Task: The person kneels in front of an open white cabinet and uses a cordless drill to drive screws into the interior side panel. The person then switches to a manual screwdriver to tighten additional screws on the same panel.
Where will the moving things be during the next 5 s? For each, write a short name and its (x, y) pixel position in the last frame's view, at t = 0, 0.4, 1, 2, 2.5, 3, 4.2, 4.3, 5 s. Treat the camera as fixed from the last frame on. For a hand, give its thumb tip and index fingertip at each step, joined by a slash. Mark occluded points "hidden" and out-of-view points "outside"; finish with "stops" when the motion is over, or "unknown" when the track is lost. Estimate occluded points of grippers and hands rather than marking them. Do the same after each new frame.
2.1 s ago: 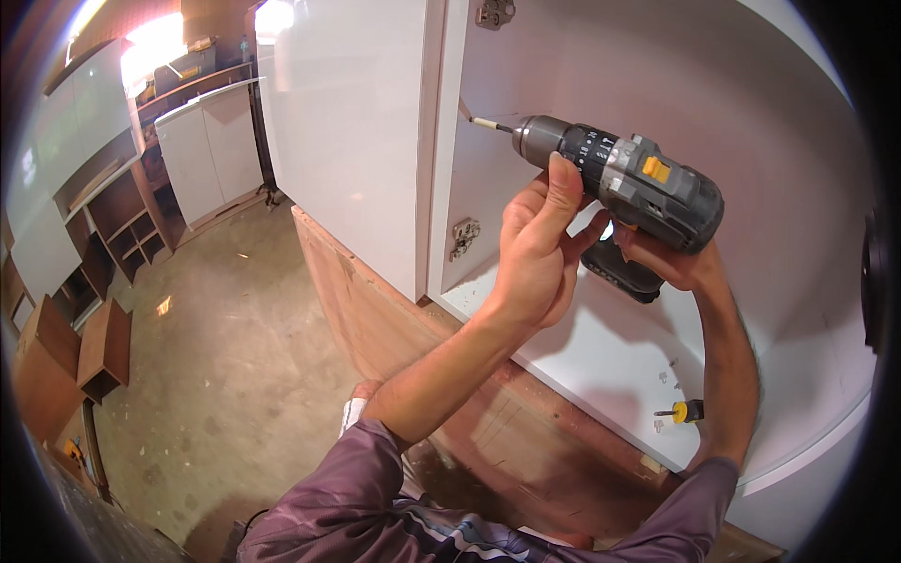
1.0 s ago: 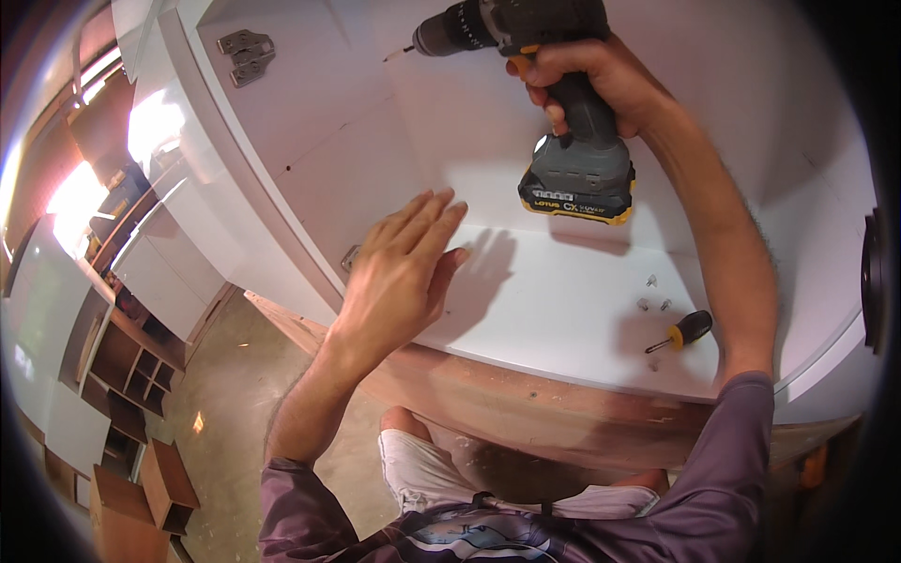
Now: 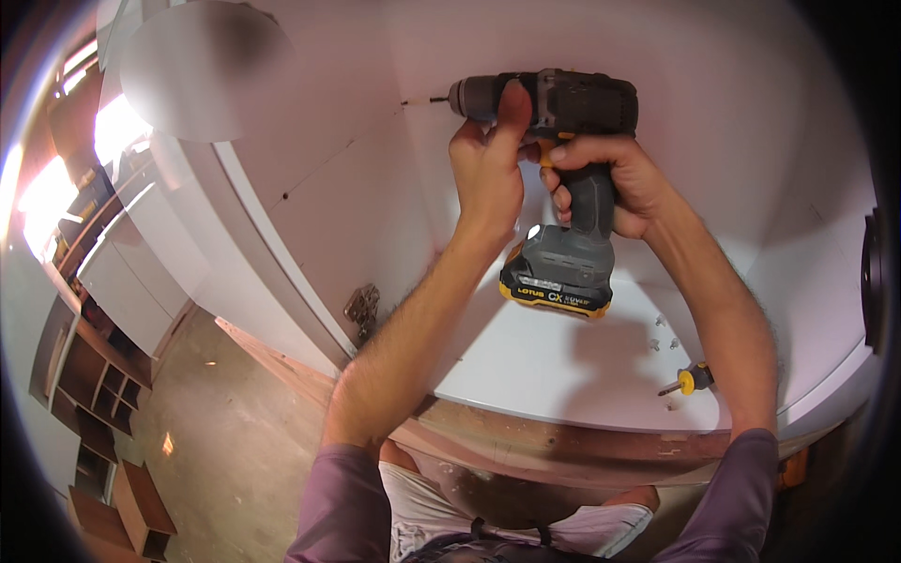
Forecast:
gray and yellow cordless drill: (577, 169) (567, 176) (566, 181) (566, 182) (565, 181) (564, 186) (574, 172) stops
left hand: (521, 88)/(534, 108) (505, 102)/(521, 121) (503, 97)/(518, 131) (501, 96)/(523, 115) (505, 88)/(526, 118) (514, 96)/(520, 122) (469, 76)/(500, 105) (470, 81)/(500, 104) (480, 92)/(483, 89)
right hand: (559, 151)/(546, 151) (534, 153)/(530, 164) (538, 158)/(534, 162) (538, 152)/(530, 166) (538, 147)/(523, 162) (548, 148)/(530, 161) (563, 139)/(538, 157) (564, 139)/(538, 156) (559, 154)/(537, 166)

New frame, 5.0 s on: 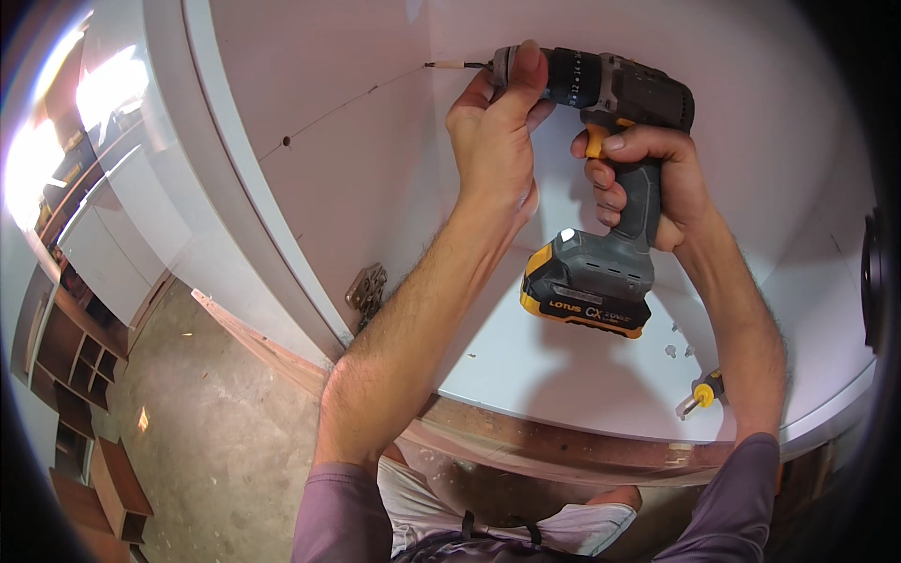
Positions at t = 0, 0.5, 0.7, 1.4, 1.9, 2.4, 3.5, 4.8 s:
left hand: (536, 58)/(530, 57) (526, 51)/(537, 49) (533, 53)/(540, 51) (528, 58)/(530, 66) (517, 57)/(521, 67) (520, 61)/(515, 66) stops
right hand: (613, 141)/(583, 150) (616, 147)/(582, 143) (617, 145)/(586, 144) (610, 148)/(575, 147) (599, 146)/(579, 147) (584, 137)/(578, 140) (579, 150)/(569, 146) (582, 150)/(575, 146)

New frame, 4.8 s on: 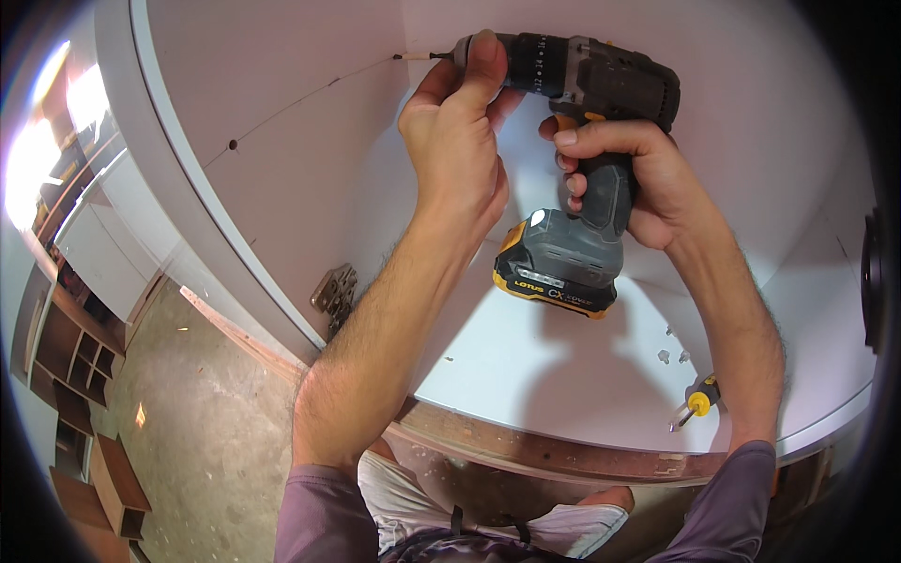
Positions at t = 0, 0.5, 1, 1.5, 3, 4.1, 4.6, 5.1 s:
left hand: (489, 43)/(491, 48) (494, 37)/(498, 50) (584, 52)/(578, 106) (576, 47)/(573, 103) (568, 51)/(577, 104) (562, 47)/(564, 100) (561, 47)/(561, 92) (555, 49)/(564, 98)

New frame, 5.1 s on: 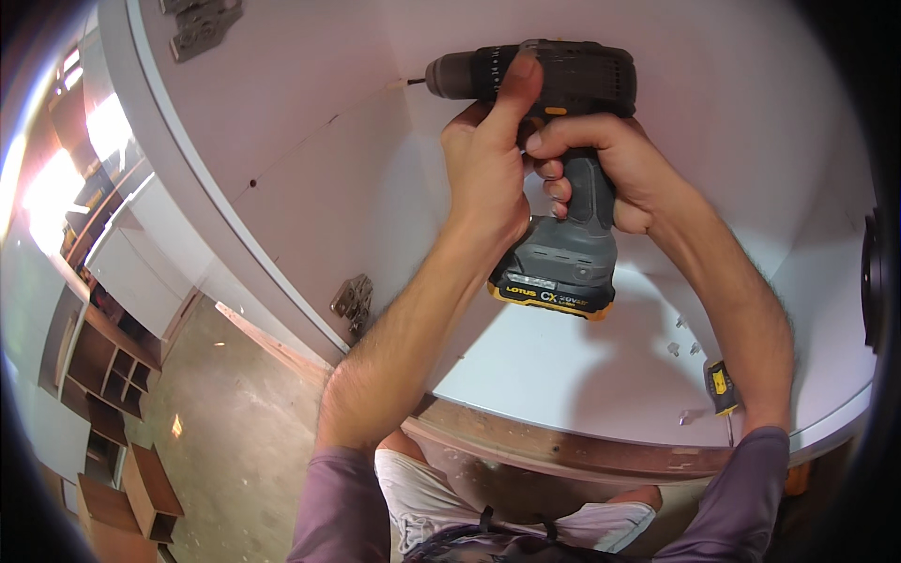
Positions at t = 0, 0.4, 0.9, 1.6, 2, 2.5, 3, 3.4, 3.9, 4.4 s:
left hand: (523, 61)/(548, 104) (528, 59)/(544, 111) (525, 63)/(551, 107) (550, 62)/(561, 108) (546, 68)/(557, 107) (544, 68)/(553, 110) (536, 64)/(550, 105) (528, 60)/(544, 102) stops
right hand: (537, 144)/(538, 149) (538, 143)/(543, 149) (539, 144)/(541, 151) (556, 148)/(552, 150) (554, 153)/(553, 154) (549, 153)/(550, 157) (545, 149)/(542, 149) stops

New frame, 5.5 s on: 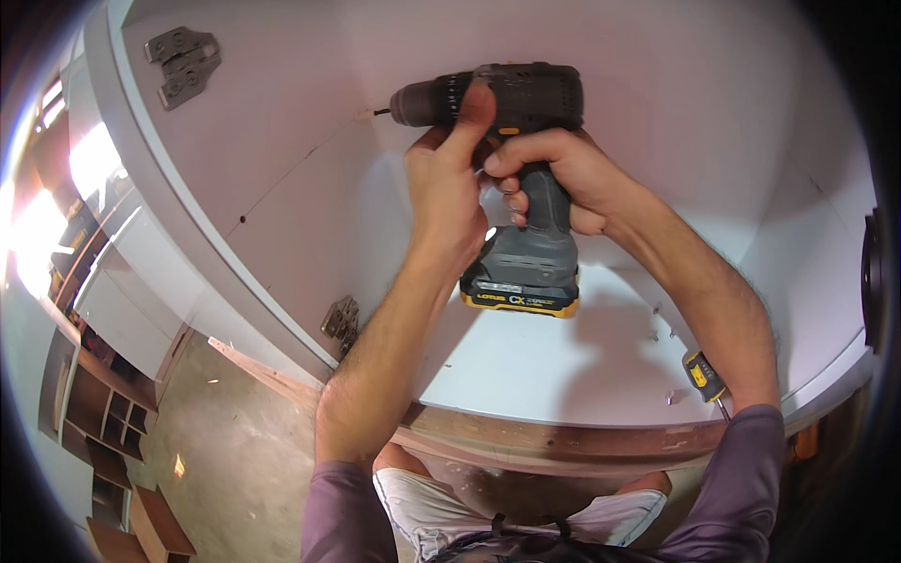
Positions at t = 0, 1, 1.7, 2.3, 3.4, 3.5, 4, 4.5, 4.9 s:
gray and yellow cordless drill: (532, 169) (532, 167) (532, 166) (528, 169) (533, 170) (532, 168) (585, 197) (621, 215) (629, 219)
left hand: (478, 86)/(496, 121) (476, 87)/(500, 114) (475, 88)/(496, 118) (478, 89)/(499, 114) (485, 90)/(500, 123) (486, 89)/(499, 124) (561, 117)/(560, 139) (575, 135)/(579, 166) (356, 335)/(373, 307)
right hand: (495, 164)/(492, 166) (495, 163)/(490, 165) (493, 162)/(492, 166) (499, 162)/(499, 166) (503, 165)/(503, 167) (504, 162)/(505, 165) (563, 179)/(555, 173) (586, 194)/(582, 170) (606, 209)/(598, 189)

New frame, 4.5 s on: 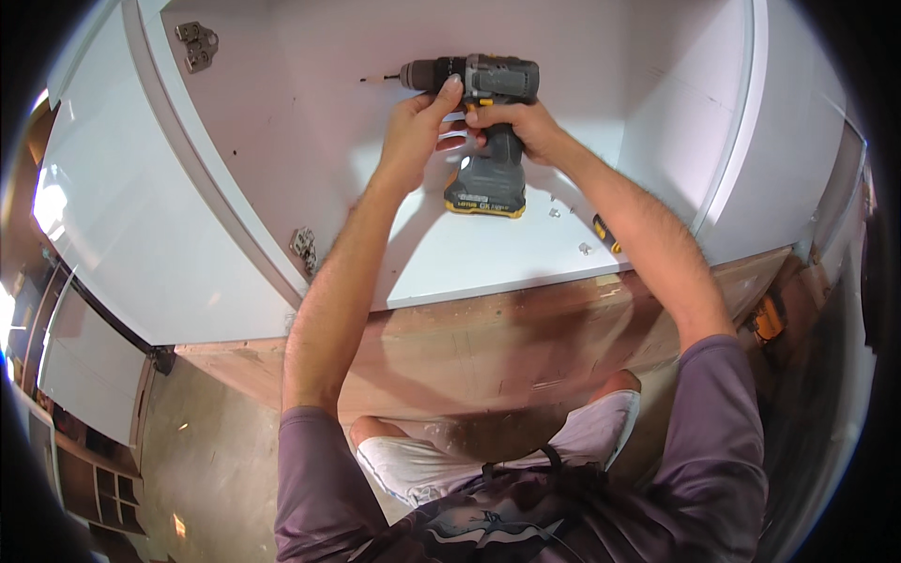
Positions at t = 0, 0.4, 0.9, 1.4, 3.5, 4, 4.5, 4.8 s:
gray and yellow cordless drill: (497, 127) (505, 130) (540, 127) stops
small metal shelf pin: (584, 249) (584, 249) (584, 249) hidden (227, 157) (219, 163) (235, 152) (235, 152)
left hand: (452, 80)/(463, 107) (323, 229)/(330, 220) (386, 316)/(369, 295) (406, 323)/(379, 286) unknown
right hand: (470, 122)/(466, 108) (488, 128)/(481, 121) (572, 153)/(580, 152) (597, 258)/(588, 252) (258, 150)/(255, 152) (258, 149)/(255, 150) (294, 145)/(288, 137) (613, 190)/(623, 173)

